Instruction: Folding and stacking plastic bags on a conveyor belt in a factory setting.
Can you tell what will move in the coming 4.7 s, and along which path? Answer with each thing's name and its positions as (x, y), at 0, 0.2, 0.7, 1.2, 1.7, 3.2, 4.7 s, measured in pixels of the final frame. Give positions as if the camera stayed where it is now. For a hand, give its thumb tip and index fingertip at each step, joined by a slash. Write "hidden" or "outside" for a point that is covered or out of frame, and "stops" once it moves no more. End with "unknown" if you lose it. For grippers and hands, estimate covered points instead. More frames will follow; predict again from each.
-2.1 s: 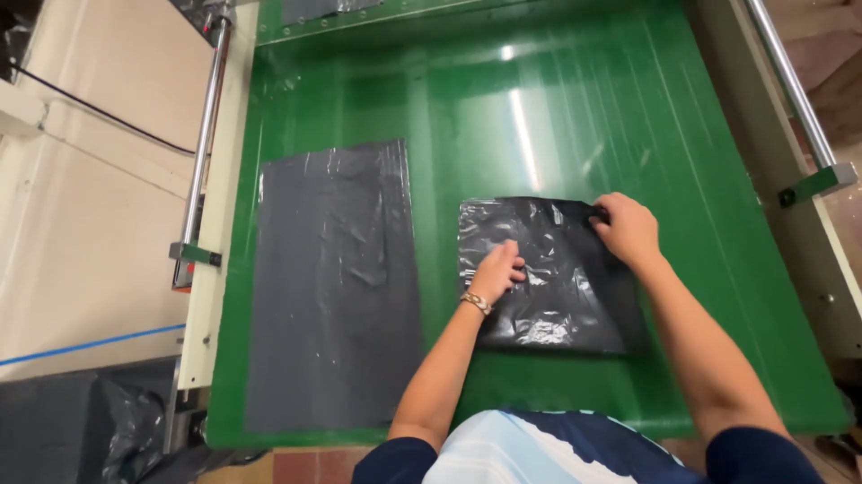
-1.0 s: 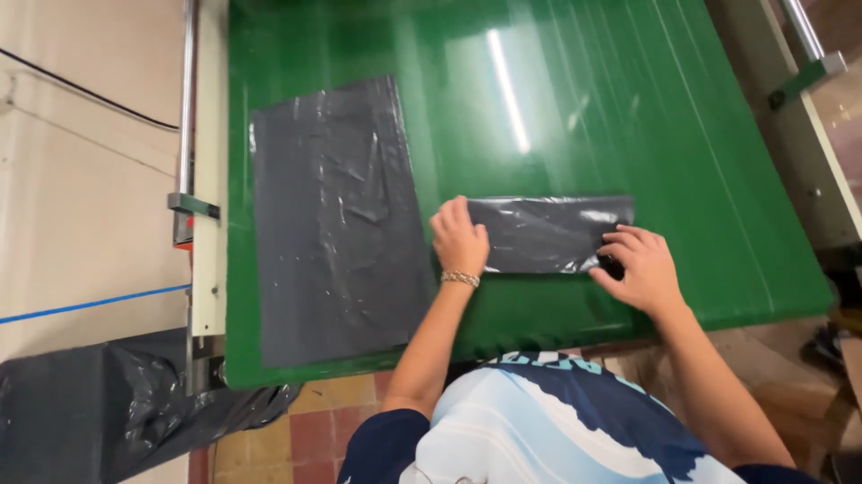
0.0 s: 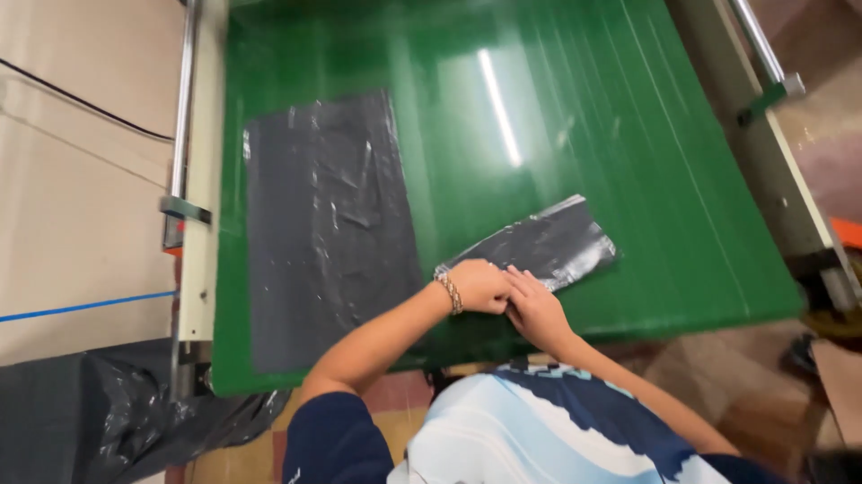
left hand: (505, 298)/(502, 294) (517, 232)/(520, 254) (403, 233)/(386, 218) (383, 202)/(381, 206) (389, 195)/(384, 198) (400, 189)/(402, 184) (361, 270)/(338, 239)
right hand: (504, 308)/(505, 291) (549, 296)/(542, 295) (552, 278)/(554, 272) (373, 307)/(390, 276) (379, 292)/(399, 274) (400, 287)/(408, 290) (395, 310)/(420, 302)

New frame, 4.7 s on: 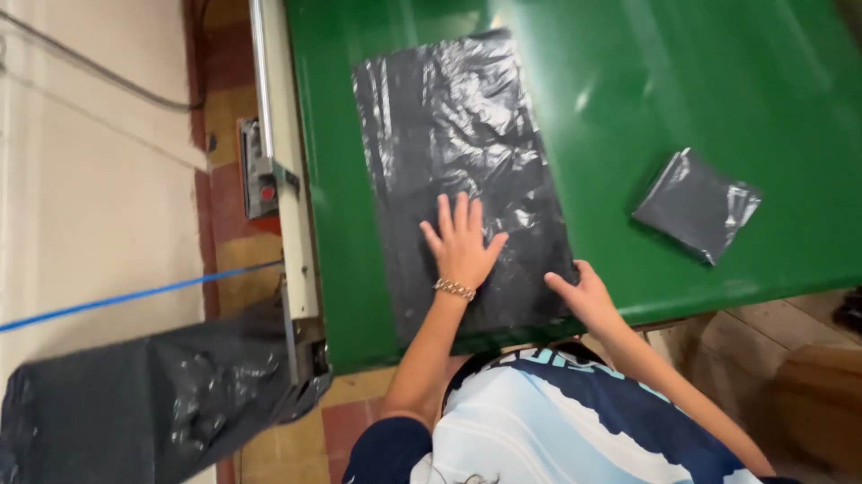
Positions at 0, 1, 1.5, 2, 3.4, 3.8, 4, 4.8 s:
black plastic bag: (465, 188) (464, 186) (471, 209) (456, 166) (437, 226) (435, 238) (445, 243) (463, 213)
left hand: (503, 237)/(474, 204) (443, 326)/(443, 305) (424, 309)/(420, 299) (387, 123)/(379, 128) (379, 206)/(367, 193) (365, 223)/(355, 203) (365, 230)/(356, 209) (456, 226)/(420, 190)
right hand: (543, 279)/(559, 270) (552, 267)/(566, 225) (609, 293)/(580, 260) (497, 83)/(504, 91) (500, 247)/(488, 238) (496, 248)/(491, 238) (509, 223)/(505, 206) (454, 216)/(467, 174)

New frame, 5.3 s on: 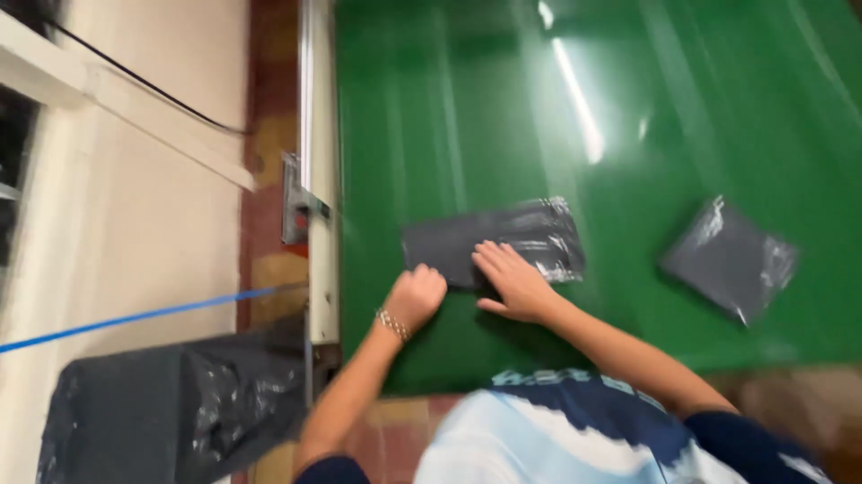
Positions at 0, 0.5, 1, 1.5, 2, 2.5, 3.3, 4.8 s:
black plastic bag: (730, 259) (699, 254) (760, 367) (809, 258) (700, 185) (733, 168) stops
black plastic bag: (493, 246) (493, 278) (557, 348) (597, 318) (608, 298) (570, 273) (554, 233) (644, 221)
left hand: (441, 282)/(434, 284) (477, 261)/(463, 253) (543, 366)/(538, 365) (610, 372)/(600, 375) (605, 321)/(593, 327) (587, 269)/(587, 260) (534, 248)/(526, 241) (629, 193)/(609, 178)
right hand: (481, 299)/(479, 249) (722, 268)/(771, 250) (785, 362)/(785, 331) (827, 257)/(812, 240) (714, 189)/(739, 159) (655, 382)/(628, 344) (619, 219)/(605, 217) (699, 172)/(695, 180)

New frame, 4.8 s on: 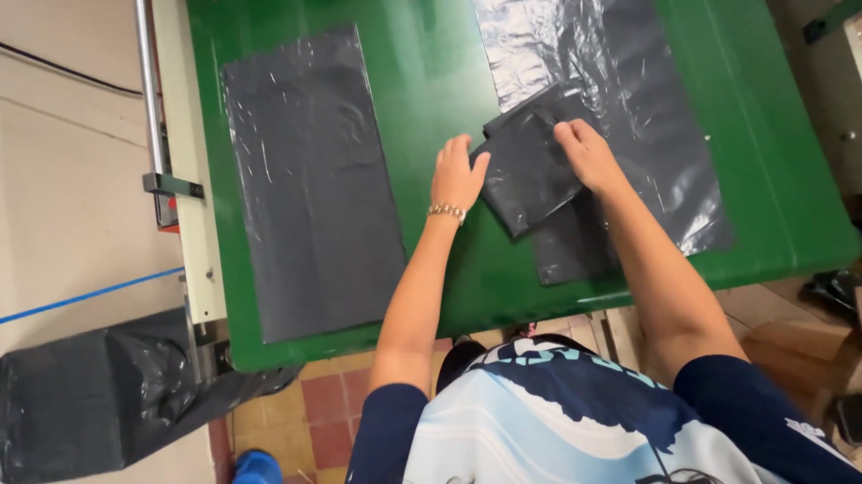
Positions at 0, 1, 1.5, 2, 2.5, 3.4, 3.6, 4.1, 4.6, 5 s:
black plastic bag: (550, 108) (577, 140) (555, 126) (481, 186) (489, 217) (473, 219) stops
black plastic bag: (528, 177) (491, 239) (491, 239) (491, 239) hidden hidden hidden hidden hidden hidden
black plastic bag: (310, 181) (310, 181) (310, 181) (310, 181) (310, 181) (310, 181) (319, 189) (325, 172) (333, 171) (348, 156)
left hand: (487, 155)/(470, 141) (538, 129)/(534, 113) (529, 121)/(504, 109) (452, 145)/(437, 154) (466, 184)/(451, 194) (430, 285)/(424, 254) (374, 341)/(353, 300) (306, 319)/(302, 303) (225, 204)/(221, 198) (250, 99)/(245, 98)
right hand: (550, 130)/(556, 135) (595, 160)/(607, 153) (581, 131)/(588, 118) (514, 175)/(514, 163) (516, 210)/(515, 197) (438, 299)/(426, 248) (401, 336)/(377, 291) (389, 280)/(374, 276) (362, 165)/(363, 158) (330, 69)/(344, 41)

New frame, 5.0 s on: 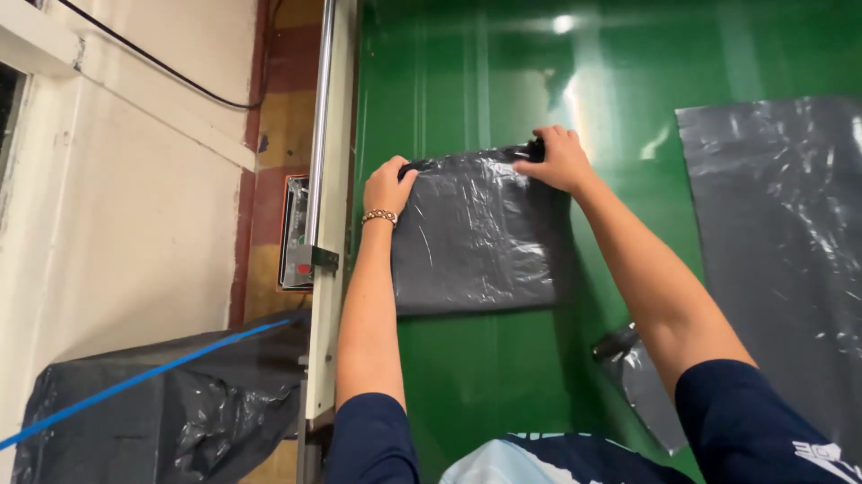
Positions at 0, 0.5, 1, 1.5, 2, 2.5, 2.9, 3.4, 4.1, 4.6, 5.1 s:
black plastic bag: (474, 234) (479, 267) (469, 298) (439, 334) (490, 279) (492, 282) (489, 298) (510, 312) (534, 308) (536, 311) (535, 317)
left hand: (417, 174)/(409, 171) (368, 206)/(425, 215) (398, 265)/(380, 236) (389, 268)/(390, 240) (406, 278)/(384, 258) (414, 302)/(400, 279) (480, 322)/(460, 276) (468, 377)/(454, 375) (447, 287)/(429, 288) (340, 276)/(303, 261) (334, 278)/(300, 264)
right hand: (519, 165)/(535, 138) (542, 243)/(538, 230) (528, 347)/(517, 340) (477, 443)/(467, 402) (552, 263)/(561, 250) (520, 317)/(529, 318) (482, 304)/(500, 258) (471, 392)/(463, 359) (561, 325)/(574, 318) (557, 331)/(560, 323) (553, 331)/(554, 322)

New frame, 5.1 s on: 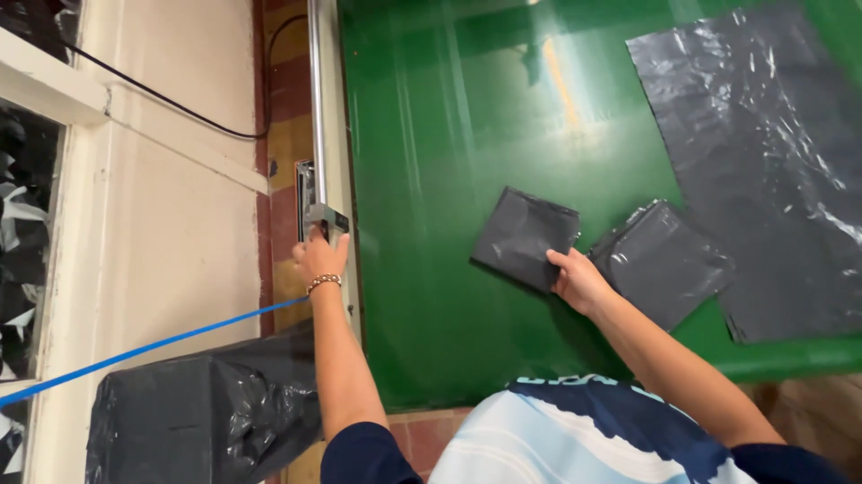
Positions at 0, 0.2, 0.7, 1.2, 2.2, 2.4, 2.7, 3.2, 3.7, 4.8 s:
black plastic bag: (525, 239) (521, 237) (520, 234) (580, 242) (647, 294) (678, 339) outside outside outside outside
left hand: (346, 236)/(314, 229) (403, 227)/(384, 219) (500, 216)/(492, 216) (589, 235)/(583, 228) (718, 306)/(705, 285) (801, 399)/(789, 370) outside outside outside outside
right hand: (544, 249)/(544, 243) (544, 251)/(543, 242) (552, 244)/(547, 238) (641, 264)/(683, 220) (773, 340)/(813, 269) (827, 422)/outside outside outside outside outside

